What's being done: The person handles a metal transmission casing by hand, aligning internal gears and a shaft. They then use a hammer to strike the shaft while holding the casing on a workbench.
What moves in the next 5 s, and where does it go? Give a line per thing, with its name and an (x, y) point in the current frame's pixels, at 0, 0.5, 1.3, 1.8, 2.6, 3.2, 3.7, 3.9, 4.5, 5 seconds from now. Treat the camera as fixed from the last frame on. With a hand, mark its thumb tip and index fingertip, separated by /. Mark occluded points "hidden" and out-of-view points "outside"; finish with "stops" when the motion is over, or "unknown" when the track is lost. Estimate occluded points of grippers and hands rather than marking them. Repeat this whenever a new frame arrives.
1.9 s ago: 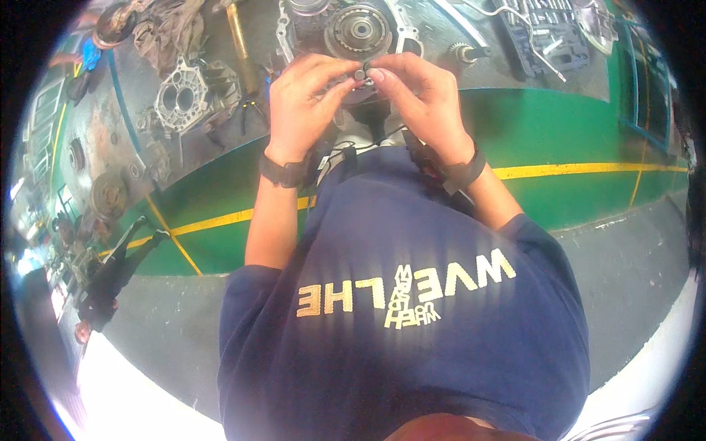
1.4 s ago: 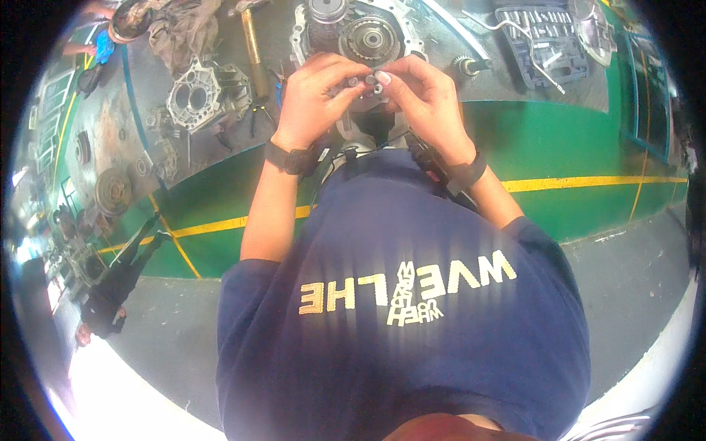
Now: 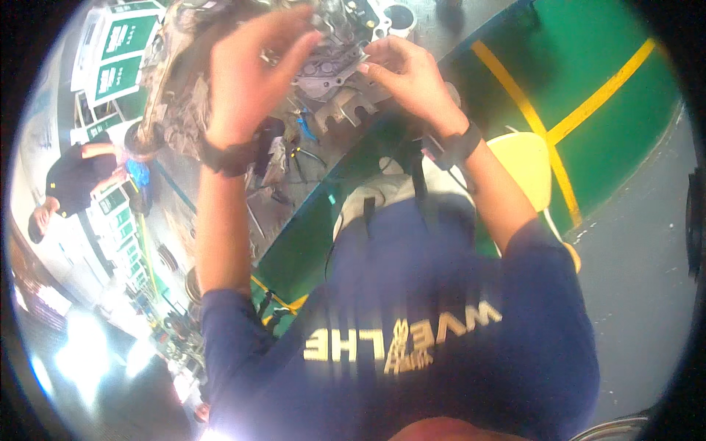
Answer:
small metal shift fork and rod: (344, 55) (331, 52) (339, 44) (334, 43) hidden hidden hidden hidden hidden hidden
left hand: (313, 39)/(309, 11) outside/(301, 9) (330, 6)/(312, 20) (339, 14)/(315, 31) (301, 109)/(285, 88) (301, 266)/(299, 265) (297, 245)/(295, 244) (301, 246)/(300, 245) (333, 248)/(335, 247) (377, 241)/(385, 243)
right hand: (364, 69)/(371, 54) (345, 62)/(352, 56) (344, 41)/(335, 59) (344, 39)/(334, 62) (357, 46)/(348, 50) (371, 38)/(383, 46) (376, 21)/(381, 34) (378, 20)/(380, 28) (397, 18)/(387, 14) (400, 12)/(398, 15)

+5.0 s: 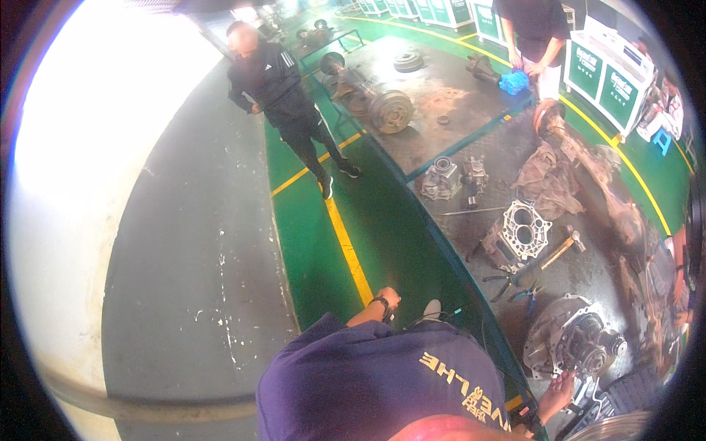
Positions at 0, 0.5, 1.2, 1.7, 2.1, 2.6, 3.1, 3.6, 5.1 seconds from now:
left hand: (400, 298)/(395, 303) (409, 288)/(407, 293) (412, 293)/(410, 297) (409, 291)/(407, 294) (409, 290)/(407, 294) (409, 290)/(407, 293) (411, 290)/(410, 294) (406, 292)/(404, 296) (557, 372)/(557, 366)

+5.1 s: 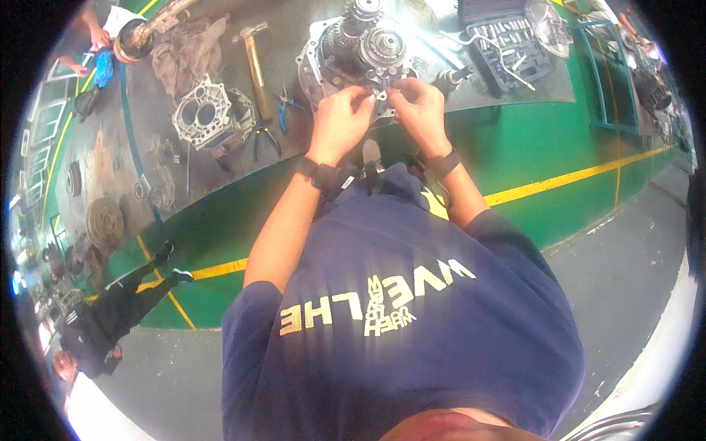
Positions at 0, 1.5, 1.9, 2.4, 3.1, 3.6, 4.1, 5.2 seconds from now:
small metal shift fork and rod: (379, 95) (414, 79) (411, 86) (397, 81) stops
left hand: (371, 100)/(366, 94) (373, 74)/(373, 84) (372, 78)/(369, 84) (355, 79)/(351, 80) (345, 56)/(341, 38) (351, 42)/(342, 38) (344, 43)/(339, 39) (338, 53)/(337, 55)
right hand: (391, 92)/(394, 91) (393, 76)/(387, 82) (392, 80)/(386, 86) (399, 74)/(396, 63) (380, 79)/(394, 47) (382, 33)/(374, 29) (384, 33)/(373, 33) (386, 64)/(379, 67)

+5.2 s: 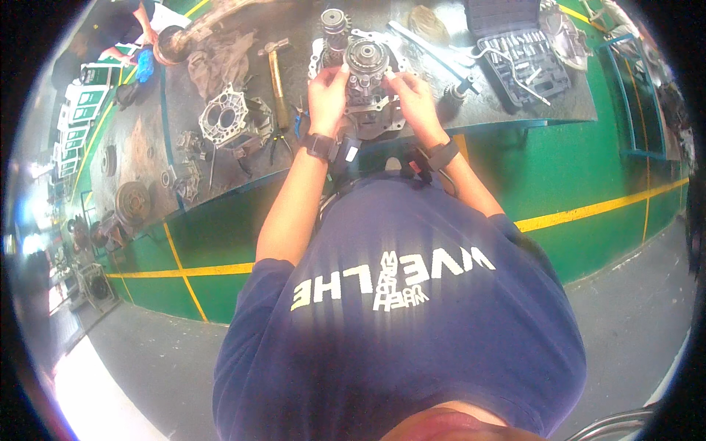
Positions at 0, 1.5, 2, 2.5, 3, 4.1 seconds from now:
small metal shift fork and rod: (366, 85) (398, 88) (393, 84) (387, 89) (380, 85) hidden
left hand: (345, 67)/(346, 70) (362, 85)/(362, 72) (354, 86)/(356, 71) (349, 88)/(351, 76) (348, 89)/(348, 79) (373, 88)/(375, 81)
right hand: (390, 78)/(386, 81) (356, 92)/(352, 103) (359, 93)/(356, 104) (356, 95)/(356, 104) (356, 95)/(352, 104) (382, 98)/(372, 101)

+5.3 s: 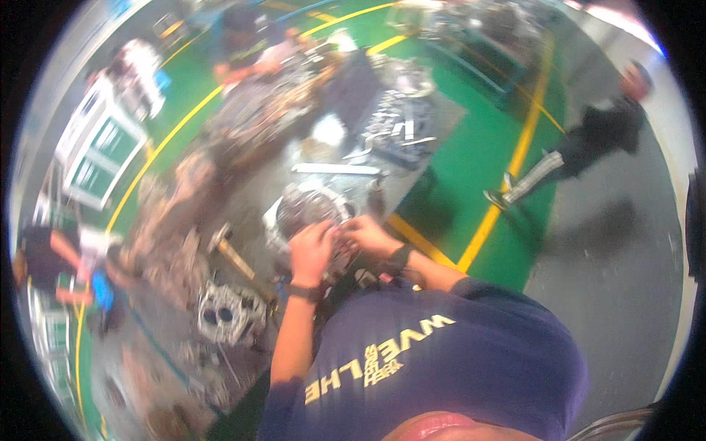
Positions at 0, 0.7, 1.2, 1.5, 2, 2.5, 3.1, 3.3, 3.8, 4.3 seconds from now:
left hand: (332, 230)/(328, 224) (329, 232)/(323, 223) (324, 237)/(312, 231) (325, 233)/(318, 226) (325, 233)/(320, 226) (329, 231)/(326, 222) (329, 230)/(325, 223) (329, 230)/(325, 223) (330, 230)/(326, 223) (332, 225)/(328, 217)

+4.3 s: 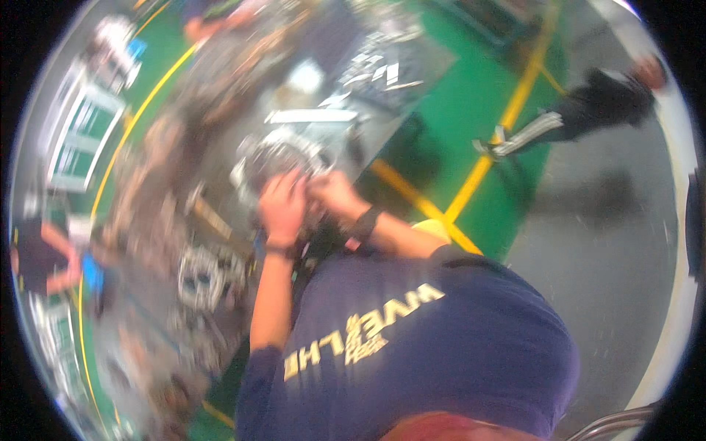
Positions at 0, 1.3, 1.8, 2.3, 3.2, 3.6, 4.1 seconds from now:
silver transmission casing cover with round bores: (212, 280) (209, 274) (194, 280) (137, 265) (263, 156) (277, 163) (274, 170)
left hand: (301, 180)/(297, 172) (197, 271)/(194, 271) (189, 274)/(184, 280) (99, 263)/(100, 280) (248, 132)/(230, 152) (260, 147)/(249, 164) (195, 163)/(182, 163)
right hand: (309, 189)/(306, 193) (337, 225)/(341, 225) (343, 228)/(348, 229) (336, 184)/(338, 187) (389, 177)/(389, 181) (315, 133)/(311, 131) (296, 139)/(296, 134)

